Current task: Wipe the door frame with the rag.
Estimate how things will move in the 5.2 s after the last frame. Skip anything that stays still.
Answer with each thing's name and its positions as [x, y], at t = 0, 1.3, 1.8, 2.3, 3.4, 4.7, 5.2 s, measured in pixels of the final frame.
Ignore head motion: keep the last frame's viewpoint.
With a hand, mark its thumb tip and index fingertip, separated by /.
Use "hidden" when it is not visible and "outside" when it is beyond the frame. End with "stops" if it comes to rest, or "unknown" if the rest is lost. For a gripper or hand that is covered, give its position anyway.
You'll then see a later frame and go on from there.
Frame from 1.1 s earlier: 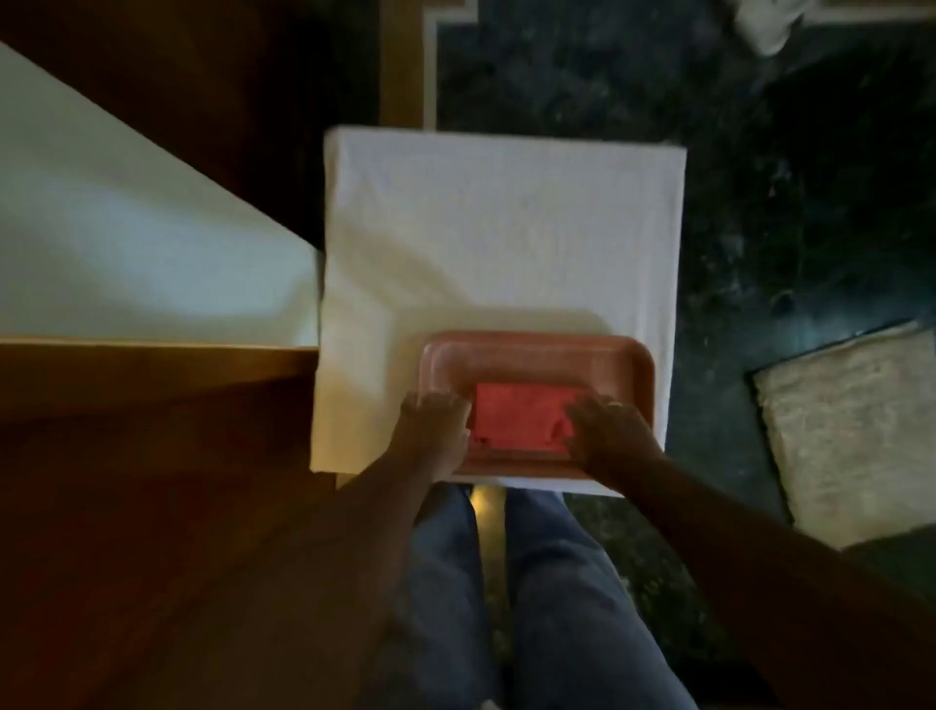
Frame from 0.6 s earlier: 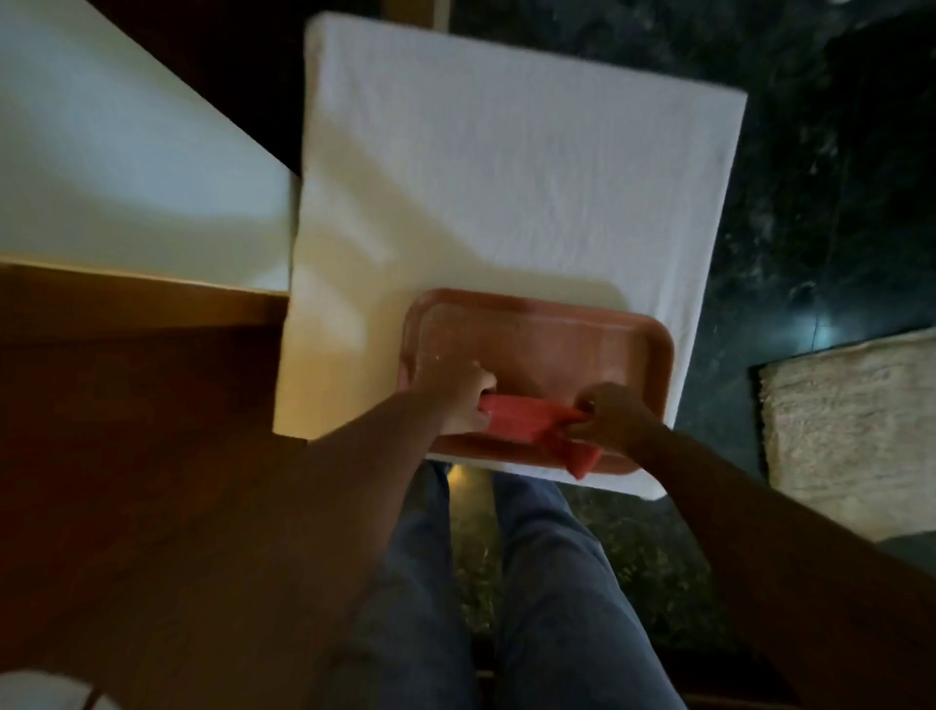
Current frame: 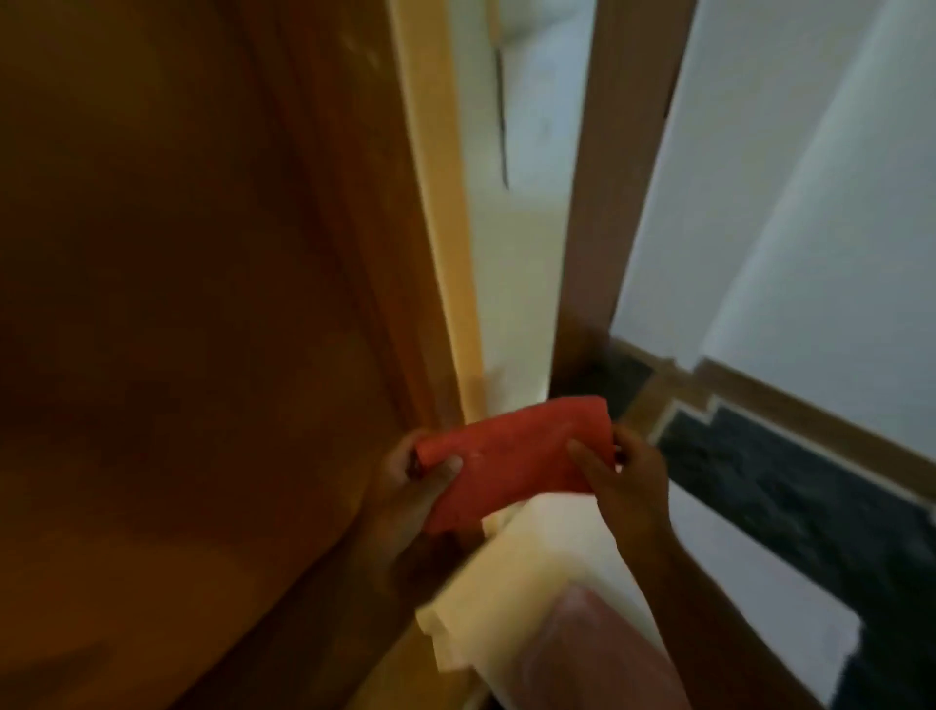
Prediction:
red rag: [513, 458] outside hidden hidden hidden hidden hidden
left hand: [456, 458]/[445, 439] outside unknown
right hand: [564, 429]/[575, 423] [257, 6]/outside unknown

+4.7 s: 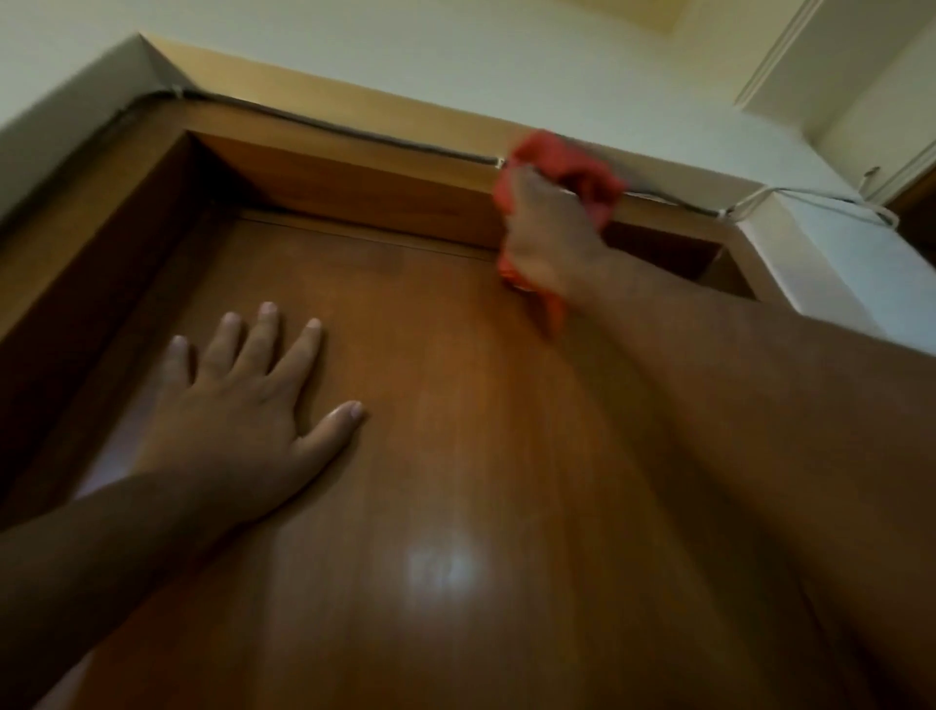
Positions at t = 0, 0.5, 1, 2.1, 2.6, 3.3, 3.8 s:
red rag: [554, 212] [542, 227] [468, 197] outside outside hidden hidden
left hand: [356, 401]/[316, 313] [352, 401]/[313, 311] [352, 403]/[314, 318] [737, 673]/[659, 531] outside/[715, 654] outside outside
right hand: [533, 236]/[513, 203] [536, 222]/[530, 159] [468, 232]/[443, 155] outside outside unknown

